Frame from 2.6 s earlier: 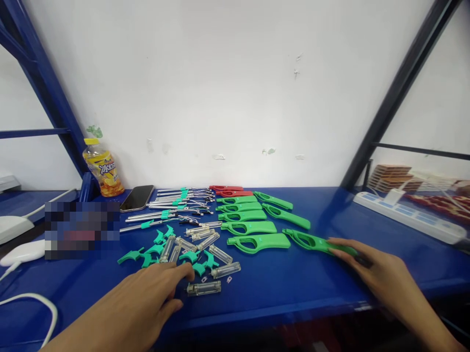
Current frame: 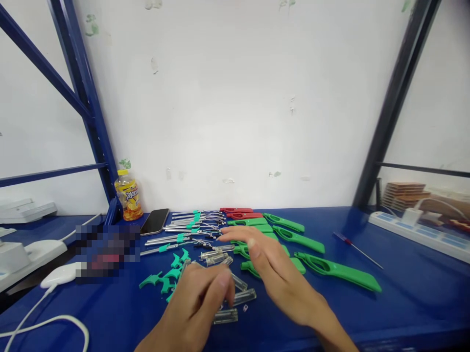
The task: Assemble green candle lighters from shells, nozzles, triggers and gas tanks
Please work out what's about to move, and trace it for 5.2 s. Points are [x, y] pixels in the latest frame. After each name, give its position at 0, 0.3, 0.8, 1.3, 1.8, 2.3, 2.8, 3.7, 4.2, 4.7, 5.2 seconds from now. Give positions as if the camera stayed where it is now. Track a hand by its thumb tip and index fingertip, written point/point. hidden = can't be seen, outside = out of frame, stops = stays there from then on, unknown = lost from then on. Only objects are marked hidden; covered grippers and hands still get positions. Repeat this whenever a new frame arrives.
left hand: [229, 268]/[232, 305] [210, 265]/[228, 264] [194, 246]/[209, 233] [198, 248]/[213, 238] [187, 247]/[203, 234] [188, 244]/[204, 250] [195, 247]/[203, 267] [239, 257]/[241, 269] [239, 264]/[239, 270] [234, 247]/[249, 281] [240, 257]/[242, 274]
right hand: [244, 242]/[219, 241] [243, 245]/[217, 233] [188, 303]/[195, 288] [196, 272]/[210, 292] [184, 299]/[193, 280] [199, 278]/[213, 287] [196, 279]/[205, 283] [248, 256]/[222, 239] [244, 241]/[216, 254] [246, 230]/[224, 234] [239, 233]/[217, 245]

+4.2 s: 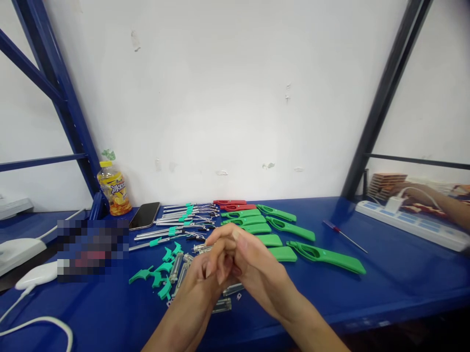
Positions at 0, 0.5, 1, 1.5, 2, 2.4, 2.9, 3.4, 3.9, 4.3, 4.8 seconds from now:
left hand: [231, 256]/[232, 261] [226, 239]/[241, 272] [233, 249]/[235, 265] [243, 250]/[244, 252] [230, 245]/[233, 262] [235, 252]/[235, 252] [228, 245]/[235, 240] [227, 244]/[236, 238] [228, 240]/[237, 240] [220, 236]/[238, 242] [218, 238]/[238, 244]
right hand: [236, 233]/[206, 248] [239, 221]/[216, 226] [231, 225]/[209, 238] [232, 220]/[221, 231] [221, 233]/[217, 253] [223, 228]/[224, 251] [217, 236]/[228, 270] [217, 236]/[229, 268] [218, 236]/[230, 265] [216, 240]/[220, 262] [214, 243]/[215, 266]

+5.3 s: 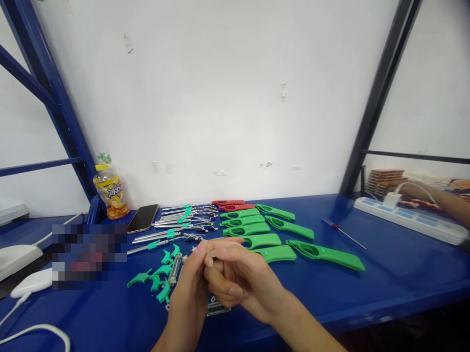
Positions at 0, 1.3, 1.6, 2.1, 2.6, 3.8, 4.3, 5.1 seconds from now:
right hand: [214, 249]/[211, 268] [216, 257]/[213, 267] [216, 253]/[213, 267] [216, 253]/[215, 267] [216, 254]/[215, 268] [209, 258]/[209, 276] [201, 264]/[197, 281] [214, 265]/[206, 281]

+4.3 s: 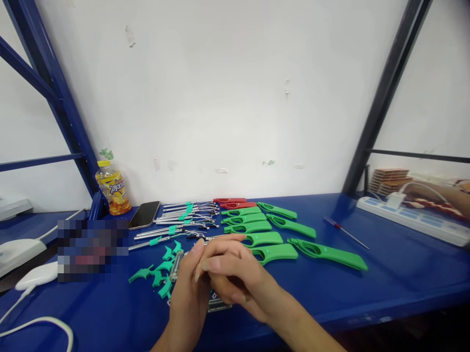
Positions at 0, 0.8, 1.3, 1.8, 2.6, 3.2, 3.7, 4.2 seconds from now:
green lighter shell, top half: [328, 252] [328, 252] [328, 252] [333, 252] [314, 282] [310, 266] [334, 214] hidden
green lighter shell, bottom half: [328, 256] [328, 256] [328, 256] [334, 256] [314, 291] [305, 282] [302, 291] [306, 293]
left hand: [208, 236]/[237, 241] [219, 234]/[233, 235] [211, 240]/[223, 240] [216, 255]/[231, 258] [252, 291]/[260, 256] [262, 278]/[263, 262] [270, 298]/[272, 280] [262, 307]/[271, 284]
right hand: [203, 261]/[199, 278] [216, 262]/[208, 278] [332, 254]/[322, 232] [338, 263]/[336, 259] [315, 296]/[305, 277] [309, 275]/[289, 252] [326, 219]/[330, 225] unknown

